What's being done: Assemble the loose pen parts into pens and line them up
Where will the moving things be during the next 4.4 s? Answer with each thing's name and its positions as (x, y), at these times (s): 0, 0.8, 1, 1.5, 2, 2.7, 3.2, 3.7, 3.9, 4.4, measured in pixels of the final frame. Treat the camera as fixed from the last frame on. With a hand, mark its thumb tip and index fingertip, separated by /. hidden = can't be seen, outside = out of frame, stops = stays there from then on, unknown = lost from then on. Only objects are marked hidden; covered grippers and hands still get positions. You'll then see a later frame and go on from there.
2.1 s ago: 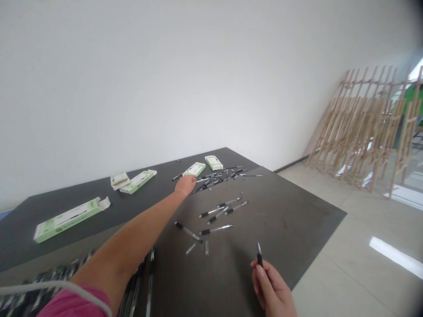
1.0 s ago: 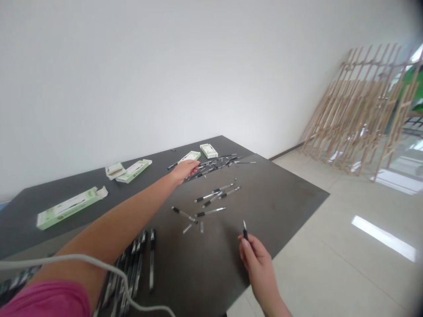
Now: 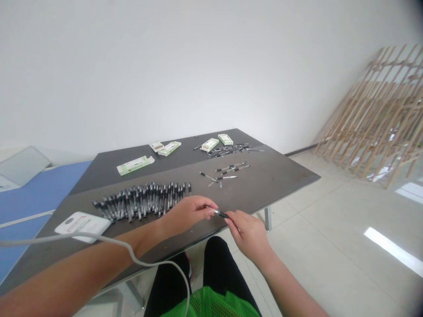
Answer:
clear pen with black grip: (225, 215) (219, 217) (214, 205) (197, 203) (195, 203) stops
clear pen barrel with black grip: (227, 178) (227, 178) (227, 178) (227, 178) (227, 178) (227, 178) (227, 173) (238, 154) (239, 153) (228, 159)
clear pen cap: (213, 210) (212, 197) (209, 194) (194, 192) (193, 191) stops
left hand: (214, 211)/(218, 210) (173, 199)/(178, 195) (142, 222)/(146, 214) (128, 259)/(133, 246) (129, 260)/(134, 249) (111, 231)/(113, 229) (163, 166)/(165, 165) (214, 155)/(213, 153) (215, 157)/(213, 155) (202, 155)/(201, 157)
right hand: (227, 220)/(223, 219) (219, 213)/(212, 212) (216, 208)/(214, 201) (201, 198)/(203, 197) (199, 202)/(199, 203) (231, 182)/(228, 182) (230, 173)/(227, 173) (237, 158)/(236, 158) (238, 157)/(236, 157) (230, 161)/(227, 161)

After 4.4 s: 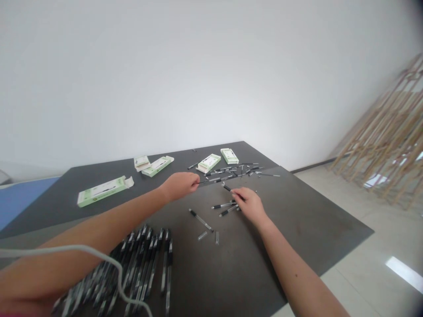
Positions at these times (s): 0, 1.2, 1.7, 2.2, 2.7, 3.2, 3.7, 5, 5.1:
clear pen barrel with black grip: (231, 191) (222, 203) (238, 186) (250, 182) (241, 185) (219, 200) (221, 200) (219, 209) (217, 218)
thin ink refill: (208, 183) (204, 199) hidden hidden hidden hidden hidden hidden hidden
silver cone pen tip: hidden hidden hidden hidden (205, 175) (208, 184) (212, 190) (211, 198) (207, 203)
left hand: (195, 185)/(195, 186) (195, 199)/(193, 199) (201, 191)/(204, 186) (203, 180)/(202, 181) (207, 175)/(208, 177) (206, 182)/(207, 183) (214, 188)/(213, 188) (214, 198)/(217, 199) (209, 204)/(214, 206)
right hand: (234, 195)/(230, 193) (224, 205)/(220, 204) (237, 192)/(234, 187) (248, 186)/(245, 182) (239, 190)/(235, 187) (221, 206)/(216, 204) (223, 203)/(217, 205) (221, 216)/(218, 209) (218, 219)/(213, 222)

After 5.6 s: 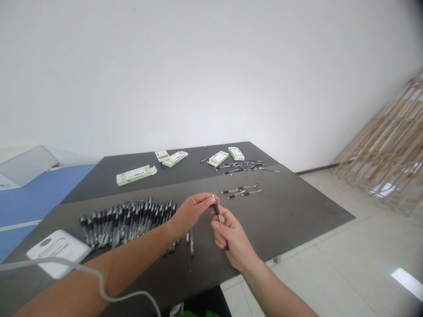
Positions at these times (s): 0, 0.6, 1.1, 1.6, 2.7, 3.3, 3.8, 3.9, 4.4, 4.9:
clear pen barrel with black grip: (218, 216) (218, 222) (222, 213) (273, 172) (268, 175) stops
silver cone pen tip: (213, 199) (213, 205) (217, 197) (275, 163) (268, 167) (265, 167) stops
left hand: (215, 199)/(220, 205) (214, 204)/(219, 209) (219, 198)/(222, 204) (206, 174)/(208, 172) (233, 162)/(233, 161) (224, 166)/(223, 163) (226, 167)/(225, 166) (224, 164)/(224, 165) (232, 162)/(232, 159) unknown
right hand: (214, 220)/(214, 213) (217, 225)/(211, 231) (223, 215)/(217, 218) (273, 171)/(269, 173) (269, 177)/(263, 176) stops

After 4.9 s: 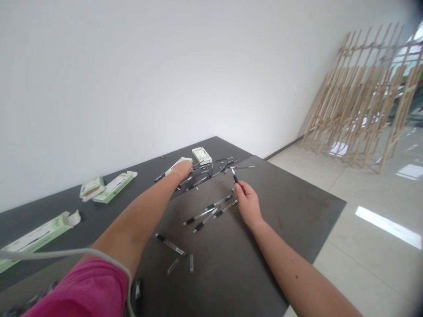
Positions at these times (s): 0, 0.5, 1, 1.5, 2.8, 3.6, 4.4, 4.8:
clear pen barrel with black grip: (237, 181) (236, 182) (230, 205) outside outside outside outside outside
silver cone pen tip: (233, 171) (232, 173) (225, 192) outside outside outside outside outside
clear pen cap with black clip: hidden hidden (174, 218) outside outside outside outside outside
right hand: (237, 186)/(233, 184) (236, 187)/(233, 186) (225, 213)/(227, 213) outside outside outside outside outside

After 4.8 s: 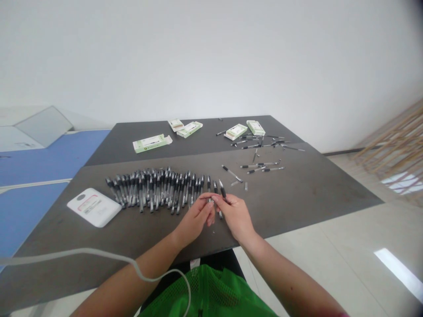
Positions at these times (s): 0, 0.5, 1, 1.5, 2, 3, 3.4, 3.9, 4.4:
clear pen barrel with black grip: (224, 195) (226, 198) (230, 191) (222, 191) (215, 184) (210, 182) (212, 182) (212, 186) (214, 186)
silver cone pen tip: (221, 183) (227, 184) (229, 177) (219, 178) (210, 172) (206, 169) (210, 174) (209, 178) (212, 180)
clear pen cap with black clip: (211, 201) (211, 205) (217, 204) (214, 201) (206, 191) (199, 188) stops
left hand: (213, 203)/(219, 198) (212, 209)/(217, 200) (214, 216)/(219, 194) (211, 202)/(214, 192) (207, 195)/(208, 185) (198, 188)/(201, 187) (196, 188)/(198, 188) stops
right hand: (215, 197)/(217, 209) (215, 202)/(215, 209) (221, 198)/(221, 205) (213, 196)/(213, 202) (206, 189)/(207, 194) (203, 188)/(199, 189) (203, 191)/(198, 188) stops

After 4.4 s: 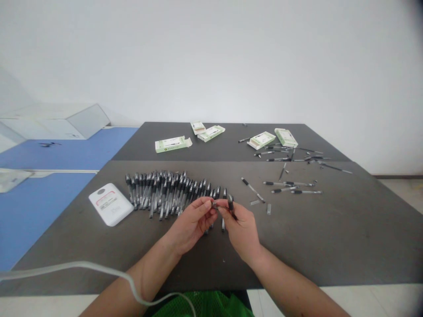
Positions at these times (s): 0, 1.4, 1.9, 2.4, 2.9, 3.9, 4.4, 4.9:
clear pen barrel with black grip: (231, 205) (236, 197) (237, 198) (235, 200) (234, 198) (231, 202) (231, 200) (230, 198)
silver cone pen tip: (229, 196) (240, 183) (239, 186) (237, 188) (236, 184) (229, 193) (232, 187) (229, 185)
left hand: (212, 204)/(211, 202) (207, 201)/(208, 198) (209, 205)/(212, 201) (212, 208)/(215, 204) (213, 211)/(218, 207) (210, 209)/(216, 200) (213, 206)/(216, 204) (214, 206)/(219, 203)
right hand: (220, 208)/(214, 204) (223, 202)/(220, 199) (225, 202)/(221, 201) (222, 204)/(219, 202) (223, 202)/(219, 206) (218, 208)/(213, 205) (219, 206)/(213, 208) (219, 204)/(213, 213)

